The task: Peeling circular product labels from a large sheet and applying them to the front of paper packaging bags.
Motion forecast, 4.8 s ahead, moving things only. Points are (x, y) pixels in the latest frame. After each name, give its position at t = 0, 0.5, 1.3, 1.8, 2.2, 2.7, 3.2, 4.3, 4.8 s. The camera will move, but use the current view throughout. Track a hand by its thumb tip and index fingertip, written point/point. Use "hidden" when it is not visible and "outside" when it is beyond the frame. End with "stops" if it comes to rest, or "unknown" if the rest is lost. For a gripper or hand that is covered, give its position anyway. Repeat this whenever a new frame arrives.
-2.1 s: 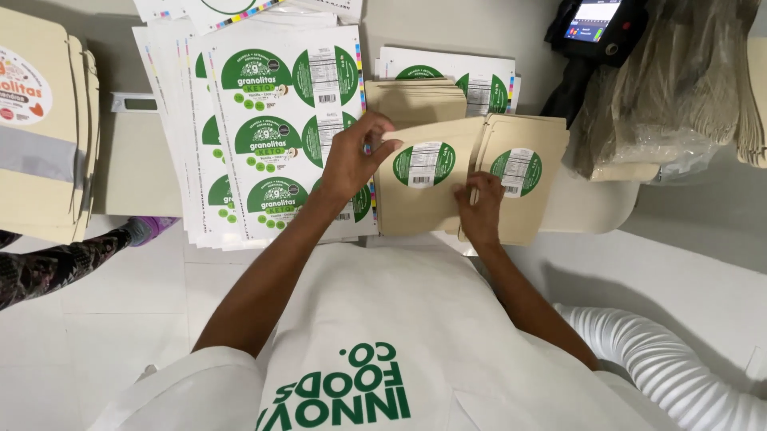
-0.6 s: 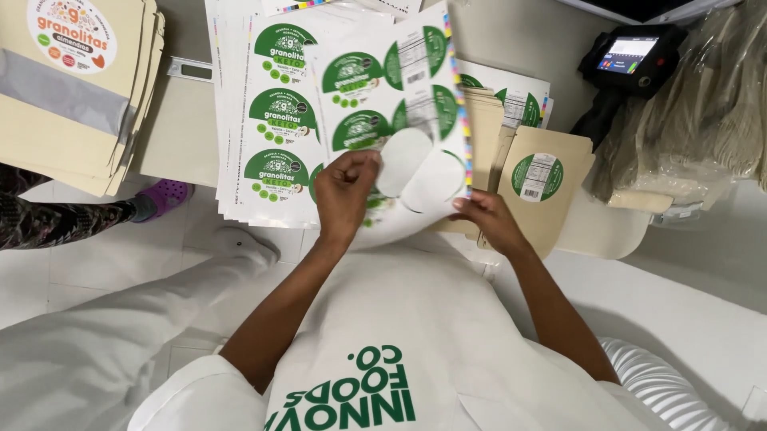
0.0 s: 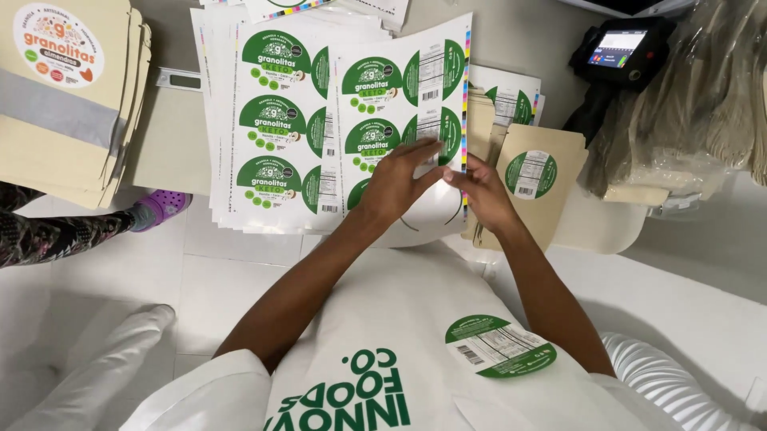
kraft paper pouch: (476, 141) (476, 141) (476, 141) (476, 141) (476, 141) (476, 141) (476, 141) (478, 170) (548, 182)
sheet of round green labels: (401, 134) (408, 140) (399, 129) (402, 133) (379, 89) (329, 6) stops
round green nutrition label: (431, 134) (429, 145) (374, 301) (374, 301) (374, 301) (374, 301) (374, 301) (374, 301) (414, 214)
round green nutrition label: (433, 72) (433, 72) (433, 72) (421, 76) (226, 11) (397, 105) (454, 162) (465, 166) (544, 172)
left hand: (446, 171)/(444, 144) (406, 149)/(412, 145) (438, 136)/(437, 86) (418, 122)/(416, 111) (211, 33)/(216, 35) (400, 136)/(406, 128) (442, 139)/(432, 146) (436, 158)/(443, 116) (426, 189)/(418, 180)
right hand: (440, 173)/(438, 152) (445, 181)/(440, 170) (439, 136)/(436, 125) (433, 140)/(419, 132) (433, 77)/(430, 71) (437, 77)/(422, 106) (480, 141)/(475, 159) (490, 183)/(493, 186) (517, 166)/(496, 174)

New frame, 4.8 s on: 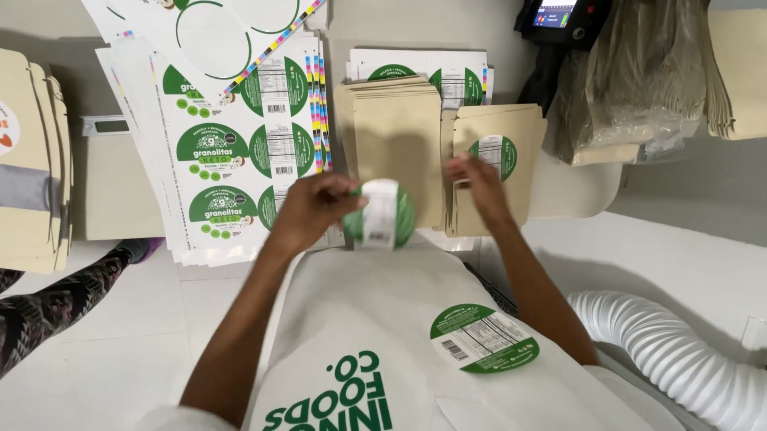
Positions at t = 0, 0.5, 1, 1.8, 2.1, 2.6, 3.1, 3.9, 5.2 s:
kraft paper pouch: (398, 156) (398, 156) (398, 156) (425, 165) (497, 165) (497, 165) (497, 165) hidden hidden
sheet of round green labels: (246, 148) (246, 148) (246, 148) (246, 148) (246, 148) (246, 148) (246, 148) (246, 148) (344, 142)
round green nutrition label: (484, 338) (484, 338) (484, 338) (484, 338) (479, 332) (404, 155) (397, 152) (493, 165) (493, 165)
round green nutrition label: (379, 214) (402, 156) (399, 151) (429, 152) (497, 150) (497, 150) (497, 150) hidden hidden
round green nutrition label: (276, 207) (276, 207) (276, 207) (276, 207) (276, 207) (276, 207) (276, 207) (276, 207) (325, 199)
left hand: (365, 202)/(358, 191) (387, 127)/(383, 134) (387, 130)/(381, 127) (395, 129)/(390, 105) (480, 297)/(479, 289) (385, 131)/(382, 134) (368, 119)/(369, 101) (307, 258)/(304, 193) (302, 204)/(309, 202)
right hand: (466, 154)/(449, 164) (419, 129)/(418, 139) (414, 126)/(419, 137) (464, 173)/(467, 164) (523, 168)/(547, 161) (423, 129)/(427, 145) (406, 137)/(412, 127) (527, 175)/(558, 166) (401, 221)/(397, 216)

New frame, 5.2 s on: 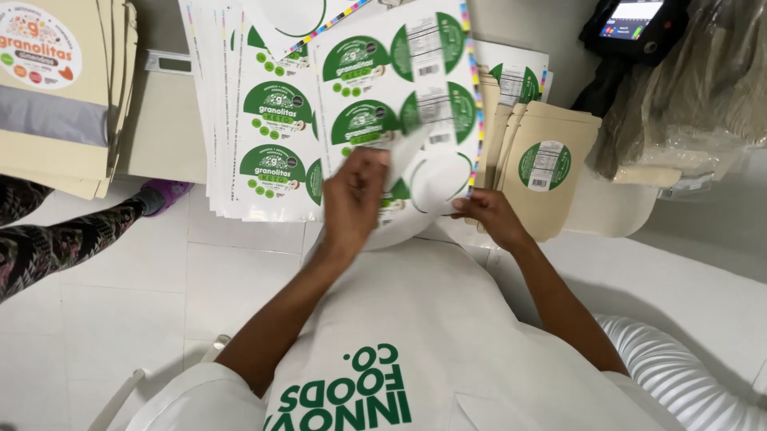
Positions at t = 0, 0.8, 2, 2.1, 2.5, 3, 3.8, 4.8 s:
sheet of round green labels: (401, 120) (399, 126) (385, 128) (384, 126) (357, 114) outside outside outside
round green nutrition label: (405, 162) (529, 315) stops
round green nutrition label: (436, 115) (430, 124) (392, 279) stops
round green nutrition label: (428, 47) (428, 47) (414, 60) (411, 58) (364, 37) (179, 60) (436, 158) (451, 132)
left hand: (383, 163)/(389, 162) (430, 157)/(435, 144) (422, 101)/(428, 85) (414, 100)/(420, 85) (370, 85)/(374, 74) (162, 106)/(167, 99) (418, 140)/(407, 140) (427, 94)/(427, 74)
right hand: (454, 203)/(449, 199) (431, 153)/(427, 137) (422, 110)/(420, 98) (416, 110)/(412, 103) (394, 112)/(394, 107) outside/(410, 5) (453, 132)/(446, 157) (462, 123)/(469, 102)

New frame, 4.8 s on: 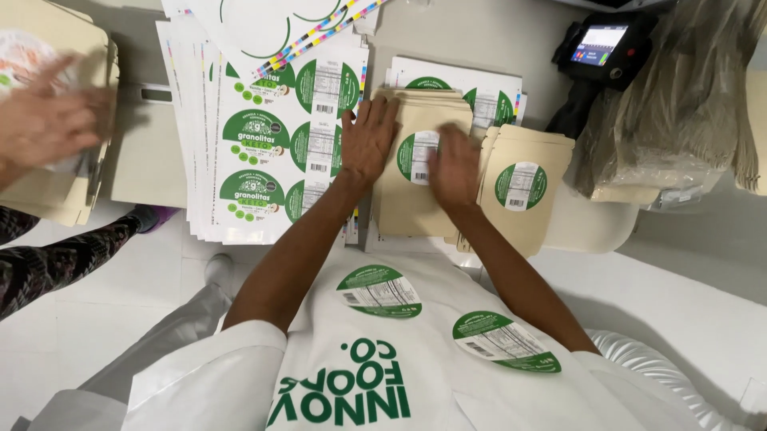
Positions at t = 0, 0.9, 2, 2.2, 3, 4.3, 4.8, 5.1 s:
kraft paper pouch: hidden (423, 170) (423, 170) (423, 170) (519, 187) (521, 189) (521, 189) hidden
kraft paper pouch: hidden hidden hidden hidden (425, 170) (425, 170) (429, 184) (516, 197)
round green nutrition label: (506, 341) (506, 341) (506, 341) (506, 341) (507, 341) (423, 161) (430, 174) (518, 177)
round green nutrition label: (379, 291) (382, 301) (419, 154) (422, 153) (520, 170) (520, 173) (520, 173) hidden
round green nutrition label: (422, 158) (516, 179) (516, 179) (516, 179) hidden hidden hidden hidden
left hand: (395, 123)/(395, 105) (375, 267)/(380, 268) (401, 122)/(397, 100) (396, 122)/(397, 105) (506, 310)/(492, 287) (400, 128)/(404, 112) (390, 153)/(388, 134) (321, 255)/(333, 200)
right hand: (432, 150)/(437, 130) (544, 199)/(568, 188) (425, 145)/(430, 125) (408, 196)/(404, 169) (524, 177)/(527, 173) (427, 152)/(435, 136) (474, 188)/(474, 186) (562, 182)/(588, 176)

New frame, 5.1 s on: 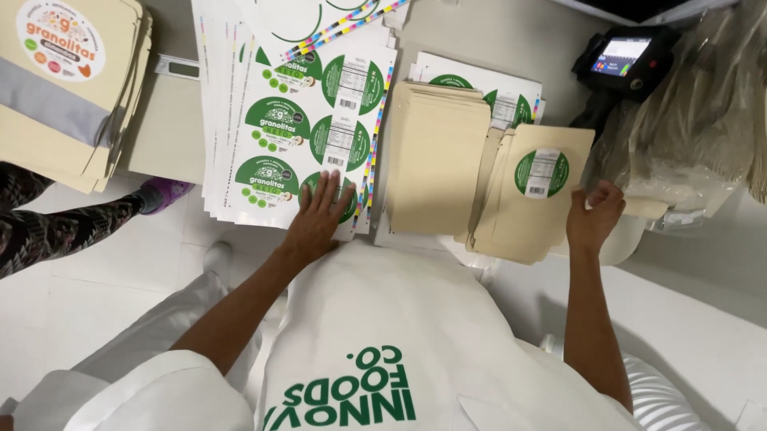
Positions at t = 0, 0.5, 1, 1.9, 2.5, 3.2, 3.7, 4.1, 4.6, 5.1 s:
sheet of round green labels: (307, 134) (344, 130) (366, 129) (391, 128) (403, 143) (410, 137) (392, 138) (374, 130) (363, 117) outside
round green nutrition label: (330, 198) (330, 198) (384, 183) (506, 312) (503, 337) stops
round green nutrition label: (340, 142) (340, 142) (340, 142) (340, 142) (428, 141) (372, 315) (361, 286) stops
round green nutrition label: (352, 84) (352, 84) (352, 84) (352, 84) (352, 84) (352, 84) (425, 87) (396, 79) (364, 57) (314, 71)
left hand: (334, 240)/(352, 186) (395, 216)/(389, 189) (384, 197)/(388, 191) (465, 293)/(473, 298) (424, 173)/(436, 162) (330, 346)/(356, 337) (432, 134)/(436, 111) (393, 115)/(401, 104) (313, 58)/(325, 58) (286, 90)/(287, 79)
right hand: (577, 189)/(603, 184) (395, 197)/(387, 189) (398, 208)/(391, 194) (458, 211)/(454, 208) (428, 177)/(427, 159) (473, 164)/(470, 162) (427, 138)/(429, 123) (407, 141)/(404, 130) (404, 126)/(402, 115) (420, 37)/(406, 58)

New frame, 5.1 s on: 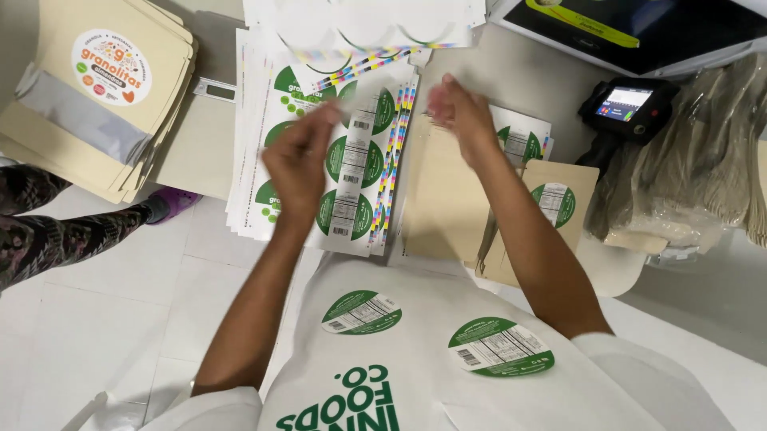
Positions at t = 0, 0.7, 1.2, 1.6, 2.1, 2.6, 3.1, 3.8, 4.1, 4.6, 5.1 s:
kraft paper pouch: (443, 198) (443, 198) (443, 198) (443, 198) (522, 208) (559, 214) (559, 214) (559, 214) hidden hidden hidden
kraft paper pouch: hidden hidden hidden hidden (479, 187) (479, 187) (479, 187) (478, 198) (546, 206) (567, 211) (567, 211)
round green nutrition label: (501, 346) (501, 346) (501, 346) (501, 346) (501, 346) (501, 346) (501, 346) (501, 346) (501, 346) (491, 215) (465, 177)
round green nutrition label: (361, 312) (361, 312) (361, 312) (361, 312) (361, 312) (451, 210) (457, 184) (468, 187) (545, 196) (570, 197) (570, 197)
round green nutrition label: (363, 108) (473, 187) (467, 182) (466, 184) (525, 198) (559, 199) (559, 199) (559, 199) hidden hidden hidden
left hand: (333, 122)/(337, 113) (454, 168)/(447, 173) (438, 153)/(448, 138) (440, 152)/(448, 137) (416, 256)/(408, 262) (464, 185)/(458, 184) (461, 159)/(454, 161) (463, 154)/(463, 143) (542, 304)/(546, 311) (482, 189)/(482, 185) (456, 157)/(451, 156)
right hand: (447, 77)/(432, 94) (489, 178)/(487, 199) (479, 173)/(489, 173) (453, 227)/(460, 199) (554, 225)/(561, 220) (500, 187)/(481, 199) (488, 168)/(487, 184) (476, 214)/(513, 195) (568, 229)/(577, 222) (530, 200)/(509, 203) (487, 160)/(486, 174)

